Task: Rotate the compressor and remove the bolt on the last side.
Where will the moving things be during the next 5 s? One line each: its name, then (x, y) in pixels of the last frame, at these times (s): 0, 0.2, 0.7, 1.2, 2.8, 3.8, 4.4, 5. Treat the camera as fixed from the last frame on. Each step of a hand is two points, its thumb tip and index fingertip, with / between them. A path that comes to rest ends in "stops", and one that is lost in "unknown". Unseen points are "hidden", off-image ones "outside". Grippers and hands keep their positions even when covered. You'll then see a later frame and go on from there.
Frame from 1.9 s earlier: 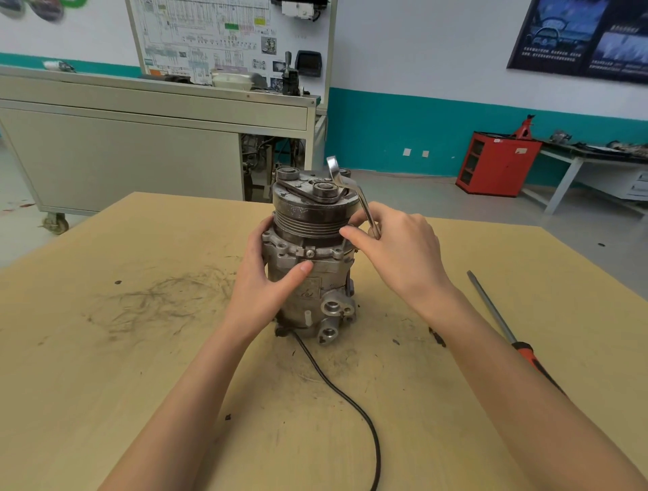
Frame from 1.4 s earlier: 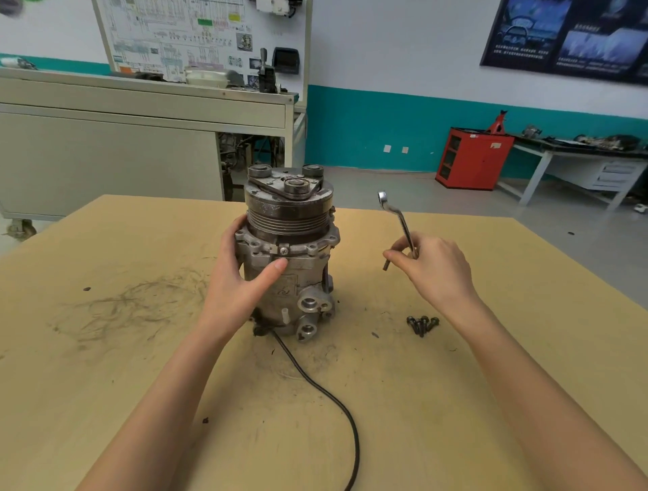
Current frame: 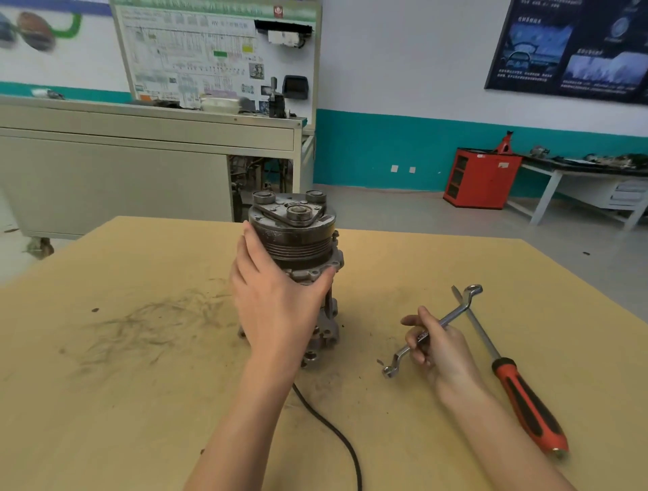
metal AC compressor with pulley: (295, 265) (294, 274) (288, 279) (290, 281) hidden (293, 272) (290, 284) (281, 296)
silver offset ring wrench: (433, 330) (439, 332) (436, 329) (424, 324) (214, 277) (270, 327) (363, 244) (244, 245)
short steel bolt: hidden hidden (318, 271) (318, 271) (305, 270) (301, 273) (307, 274) hidden
left hand: (335, 265)/(247, 222) (331, 270)/(233, 215) (280, 264)/(228, 205) (284, 276)/(243, 204) unknown
right hand: (417, 306)/(399, 322) (422, 308)/(403, 326) (418, 319)/(405, 324) (404, 319)/(392, 326) (212, 318)/(235, 295) (269, 291)/(280, 284) (359, 236)/(358, 235) (259, 259)/(273, 258)

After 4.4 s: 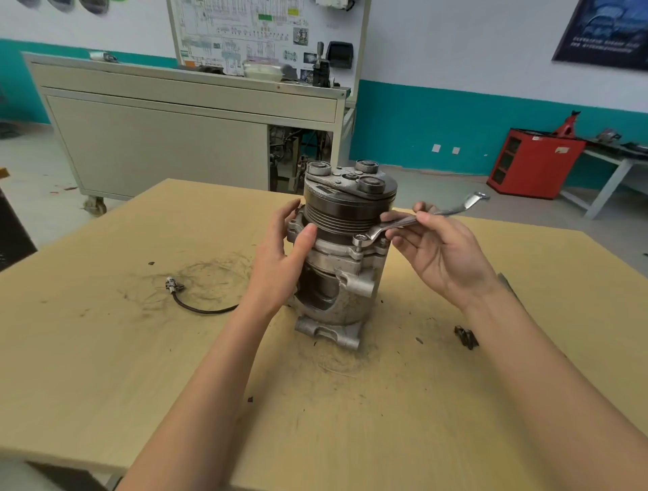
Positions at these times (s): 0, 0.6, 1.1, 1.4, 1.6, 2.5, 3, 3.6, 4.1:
metal AC compressor with pulley: (339, 253) (327, 265) (333, 252) (337, 244) (340, 238) (341, 254) (322, 274) (347, 208) (340, 254)
silver offset ring wrench: (420, 218) (304, 209) (272, 220) (264, 232) (322, 303) (452, 160) (291, 204) (270, 231) (453, 246)
right hand: (416, 210)/(417, 208) (317, 223)/(331, 224) (276, 223)/(289, 232) (302, 230)/(292, 247) (320, 274)/(330, 257) (419, 155)/(406, 188) (294, 220)/(308, 225) (291, 228)/(287, 230) (436, 235)/(429, 234)

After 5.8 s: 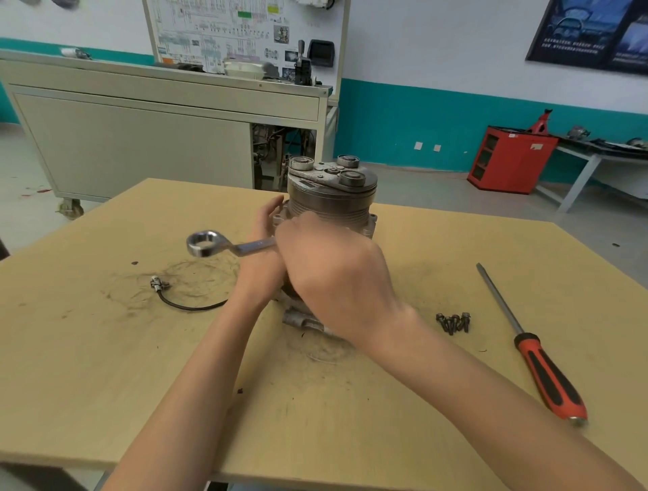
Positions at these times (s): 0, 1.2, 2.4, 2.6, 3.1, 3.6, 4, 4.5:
metal AC compressor with pulley: (329, 208) (321, 247) stops
silver offset ring wrench: (265, 244) (369, 199) (446, 236) (434, 256) (435, 240) (428, 243) (412, 275) (428, 220)
right hand: (308, 222)/(297, 224) (351, 205)/(355, 205) (412, 222)/(406, 215) (391, 230)/(386, 218) (398, 230)/(392, 226) (397, 225)/(385, 213) (377, 245)/(366, 237) (412, 213)/(396, 213)

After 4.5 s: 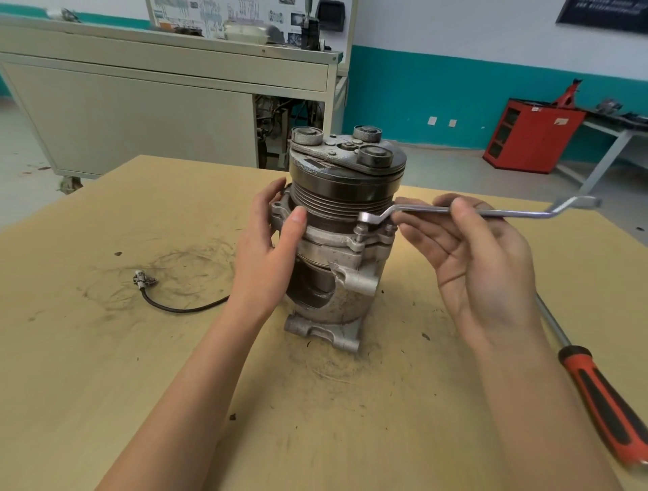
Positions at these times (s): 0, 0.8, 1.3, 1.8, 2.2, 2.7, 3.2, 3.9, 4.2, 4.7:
silver offset ring wrench: (476, 213) (488, 233) (495, 248) (463, 296) (489, 212) (479, 270) (454, 216) (469, 280) (460, 297) (489, 231)
right hand: (452, 202)/(432, 204) (442, 217)/(428, 216) (445, 222)/(433, 207) (403, 245)/(394, 230) (469, 198)/(444, 200) (426, 233)/(411, 220) (439, 207)/(425, 209) (418, 242)/(407, 223) (410, 253)/(398, 238) (440, 215)/(426, 214)

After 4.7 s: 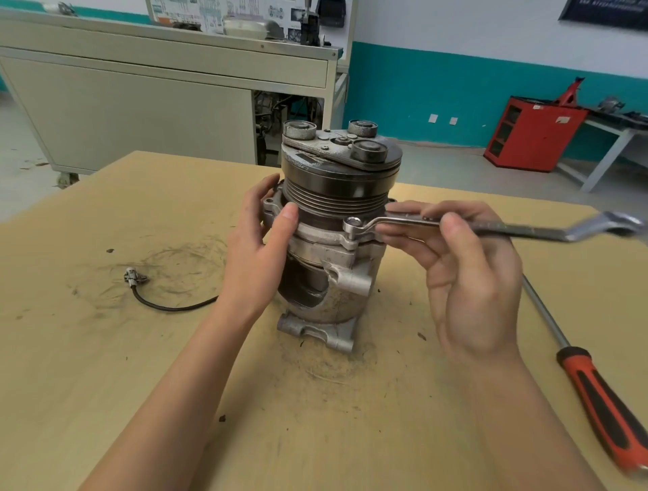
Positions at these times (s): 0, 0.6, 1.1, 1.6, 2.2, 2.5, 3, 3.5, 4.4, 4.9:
silver offset ring wrench: (486, 229) (469, 281) (448, 210) (469, 289) (482, 207) (472, 275) (471, 284) (397, 319) (455, 198) (396, 202)
right hand: (436, 212)/(421, 211) (408, 241)/(393, 223) (439, 200)/(417, 203) (412, 240)/(398, 224) (464, 192)/(435, 197) (417, 232)/(397, 217) (423, 234)/(408, 222) (365, 258)/(364, 248) (425, 200)/(410, 221) (352, 209)/(353, 213)

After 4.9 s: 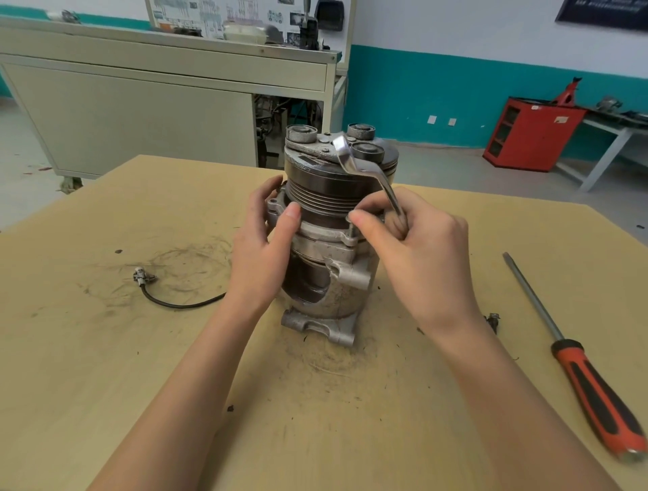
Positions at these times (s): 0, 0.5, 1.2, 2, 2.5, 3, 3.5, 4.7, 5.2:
silver offset ring wrench: (392, 200) (496, 213) (491, 289) (512, 245) (500, 236) (482, 260) (470, 209) (447, 205) (473, 242)
short steel bolt: (351, 224) (439, 239) (474, 313) hidden hidden hidden hidden hidden hidden
short steel bolt: (380, 225) (380, 225) (380, 225) (380, 225) (380, 225) (361, 228) stops
left hand: (291, 202)/(284, 173) (291, 204)/(285, 174) (284, 202)/(271, 169) (364, 243)/(269, 152) (348, 235)/(254, 144) (348, 233)/(262, 150) (346, 235)/(268, 157) (347, 248)/(257, 169) (346, 246)/(261, 172)
right hand: (351, 208)/(352, 212) (442, 218)/(447, 228) (473, 305)/(481, 311) (478, 230)/(452, 223) (459, 210)/(429, 207) (426, 229)/(407, 219) (433, 198)/(411, 206) (435, 196)/(422, 199) (432, 215)/(418, 213)

